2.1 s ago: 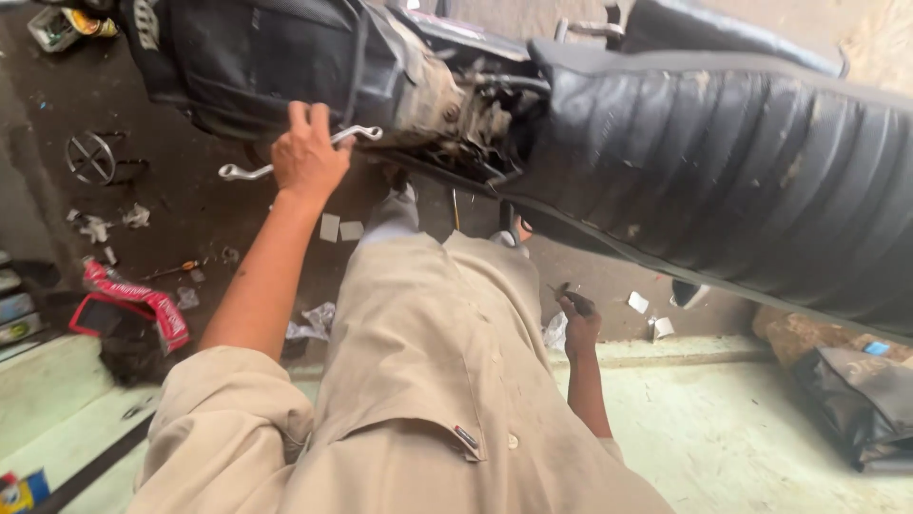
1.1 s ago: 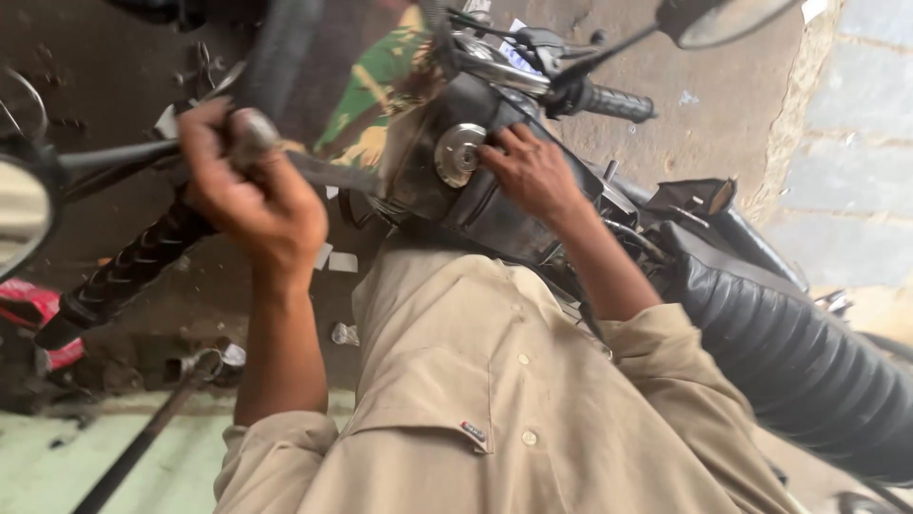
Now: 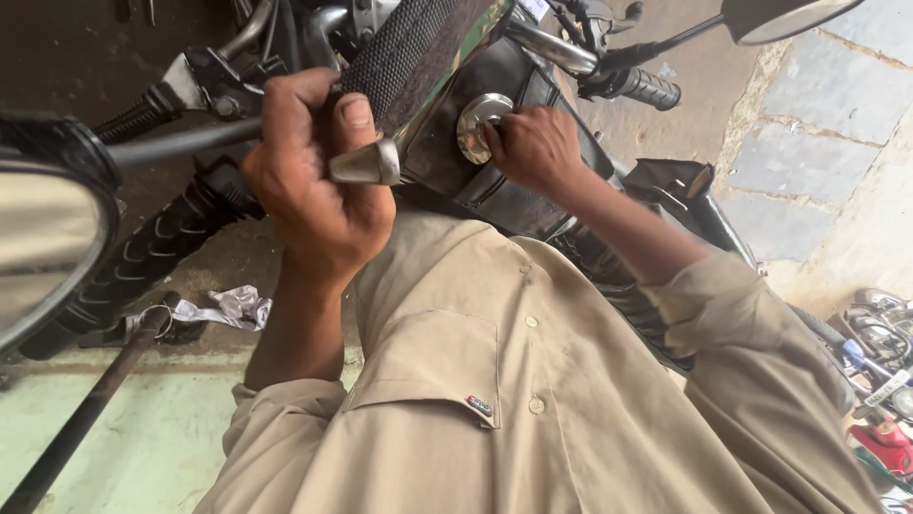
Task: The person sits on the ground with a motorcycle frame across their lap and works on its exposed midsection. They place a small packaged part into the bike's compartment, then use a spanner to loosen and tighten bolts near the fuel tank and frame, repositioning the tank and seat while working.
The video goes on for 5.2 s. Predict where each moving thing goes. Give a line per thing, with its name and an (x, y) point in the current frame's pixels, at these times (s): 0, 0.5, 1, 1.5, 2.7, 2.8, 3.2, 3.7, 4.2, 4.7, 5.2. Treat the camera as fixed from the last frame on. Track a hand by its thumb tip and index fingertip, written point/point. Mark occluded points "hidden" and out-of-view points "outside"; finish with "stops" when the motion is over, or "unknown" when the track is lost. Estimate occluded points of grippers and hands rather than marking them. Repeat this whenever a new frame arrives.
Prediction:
silver ring spanner: (354, 164) (353, 166) (484, 236) (502, 174) (250, 293) (244, 296) (242, 283) (267, 268) (268, 283) (198, 195) (490, 104)
black Rider tank cover: (421, 86) (417, 74) (514, 118) (487, 74) (224, 179) (227, 181) (231, 196) (258, 207) (236, 169) outside outside
chrome fuel cap: (485, 128) (494, 121) (675, 192) (698, 260) (455, 95) (448, 96) (463, 131) (482, 143) outside stops
key with brown leather fob: (495, 126) (506, 122) hidden hidden (480, 75) (474, 71) (490, 111) (505, 136) outside stops
left hand: (359, 101)/(351, 107) (351, 103)/(346, 110) (555, 219)/(552, 195) (550, 178)/(566, 164) (191, 281)/(185, 274) (186, 282)/(181, 271) (195, 273)/(203, 291) (230, 258)/(230, 266) (228, 250)/(232, 251) (210, 183)/(212, 183) (488, 74)/(496, 71)
right hand: (491, 134)/(517, 146) (499, 140)/(516, 82) (701, 199)/(669, 159) (711, 262)/(693, 262) (458, 92)/(483, 37) (444, 94)/(464, 46) (470, 159)/(479, 88) (486, 169)/(503, 108) (483, 195)/(516, 142) (499, 220)/(520, 190) (469, 145)/(473, 137)

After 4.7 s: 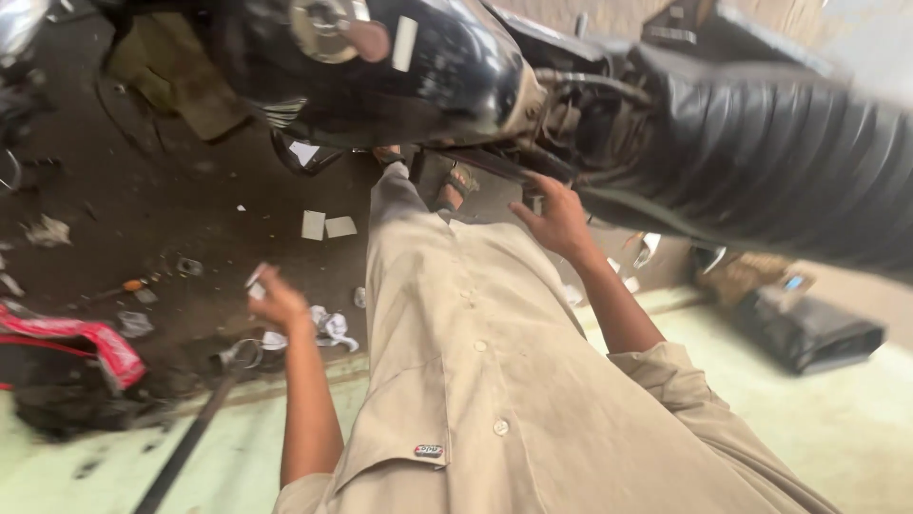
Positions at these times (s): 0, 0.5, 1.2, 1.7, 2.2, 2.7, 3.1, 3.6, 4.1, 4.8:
silver ring spanner: (261, 286) (442, 105) hidden hidden outside outside (527, 61) (530, 151) (535, 140) (536, 157)
chrome fuel cap: (328, 23) (328, 23) outside outside outside outside outside stops
left hand: (266, 272)/(269, 272) (419, 82)/(429, 74) outside/(245, 8) outside outside outside (231, 0)/(228, 11) (306, 113)/(314, 130) (447, 161)/(433, 165) (530, 222)/(505, 196)
right hand: (511, 207)/(522, 169) (444, 151)/(447, 141) outside outside outside outside (524, 67)/(515, 75) (538, 135)/(526, 134) (533, 135)/(520, 138) (525, 152)/(534, 154)

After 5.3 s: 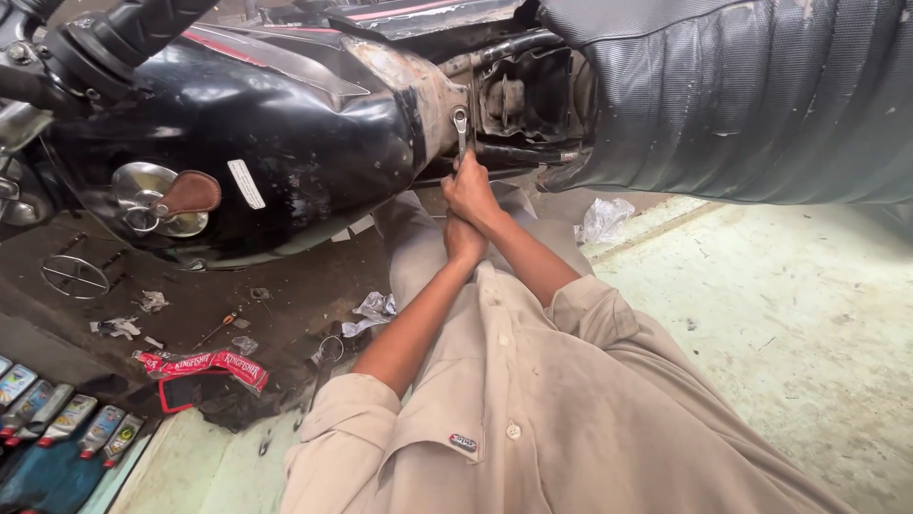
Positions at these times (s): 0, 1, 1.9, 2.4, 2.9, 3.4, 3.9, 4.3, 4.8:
silver ring spanner: (462, 164) (455, 154) (468, 161) (464, 137) (463, 135) (464, 133) (472, 135) stops
left hand: (485, 210)/(463, 210) (430, 186)/(466, 189) (450, 165)/(442, 165) (468, 117)/(474, 132) (478, 125)/(476, 138) (478, 124)/(479, 134) (470, 111)/(477, 133) (493, 121)/(484, 139) (486, 131)/(484, 142)
right hand: (448, 176)/(459, 165) (442, 175)/(453, 161) (469, 157)/(459, 167) (453, 202)/(451, 206) (439, 214)/(447, 204) (442, 212)/(449, 198) (477, 200)/(465, 203) (443, 213)/(449, 195) (451, 213)/(456, 183)

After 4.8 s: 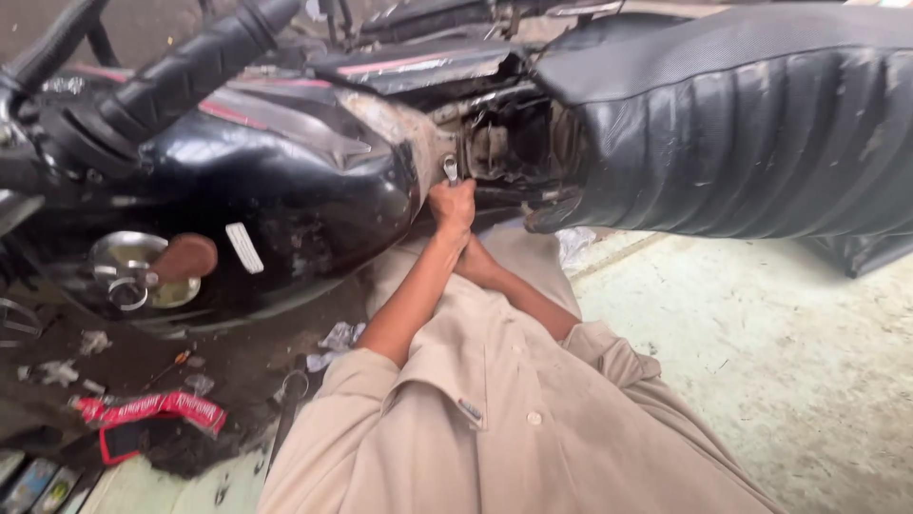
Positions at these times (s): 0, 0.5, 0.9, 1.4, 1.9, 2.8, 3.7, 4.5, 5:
silver ring spanner: (454, 183) (465, 189) (454, 198) (442, 200) (444, 193) (433, 207) (348, 198) (373, 175) (394, 172)
left hand: (467, 182)/(465, 192) (468, 172)/(465, 178) (451, 165)/(457, 191) (443, 179)/(448, 195) (446, 176)/(447, 186) (428, 180)/(445, 190) (218, 204)/(205, 191) (226, 188)/(206, 181) (227, 186)/(206, 178)
right hand: (435, 260)/(439, 231) (471, 249)/(470, 216) (462, 242)/(460, 226) (441, 239)/(427, 243) (429, 234)/(417, 236) (445, 237)/(441, 242) (350, 187)/(344, 190) (367, 156)/(361, 171) (382, 147)/(378, 162)

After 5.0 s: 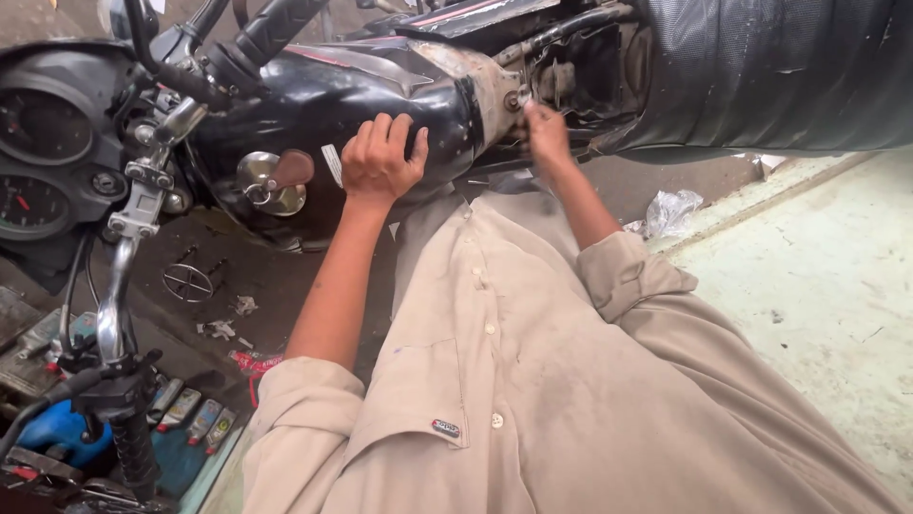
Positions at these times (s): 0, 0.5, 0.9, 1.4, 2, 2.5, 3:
left hand: (420, 131)/(405, 125) (419, 129)/(401, 125) (417, 129)/(400, 124) (413, 132)/(397, 126) (412, 145)/(396, 140) (400, 266)/(392, 255) (380, 270)/(373, 262)
right hand: (529, 101)/(523, 118) (522, 99)/(521, 111) (511, 103)/(524, 103) (508, 110)/(514, 101) (501, 106)/(514, 92) (514, 102)/(518, 100) (510, 96)/(526, 96)

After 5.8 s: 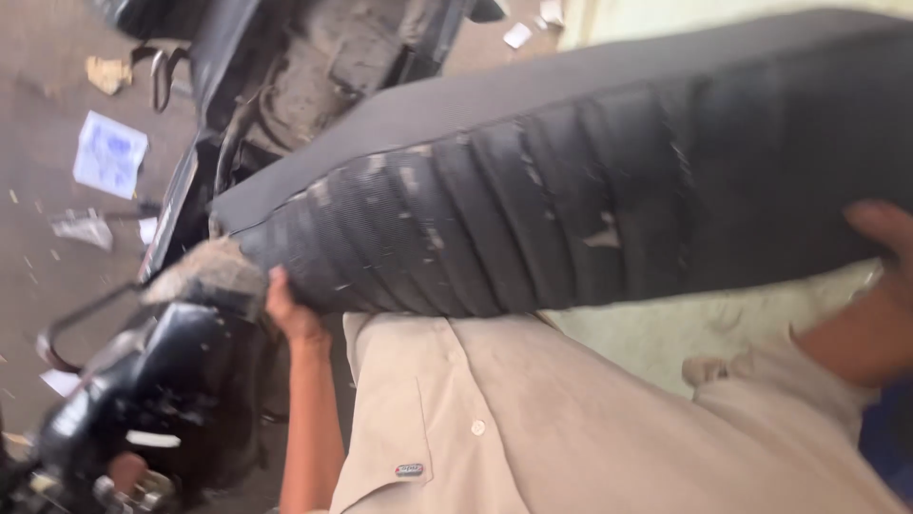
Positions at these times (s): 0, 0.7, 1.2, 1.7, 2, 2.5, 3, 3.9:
silver ring spanner: hidden hidden (742, 370) (657, 326) (646, 316) (412, 272) (239, 397) (118, 355)
black ribbed motorcycle seat: (599, 178) (678, 329) (608, 262) (607, 265) (588, 246) (521, 250) stops
left hand: (279, 261)/(296, 242) (471, 253)/(465, 247) (446, 256)/(430, 258) (348, 353)/(329, 347) (308, 405)/(293, 399) (204, 479)/(172, 475) outside outside

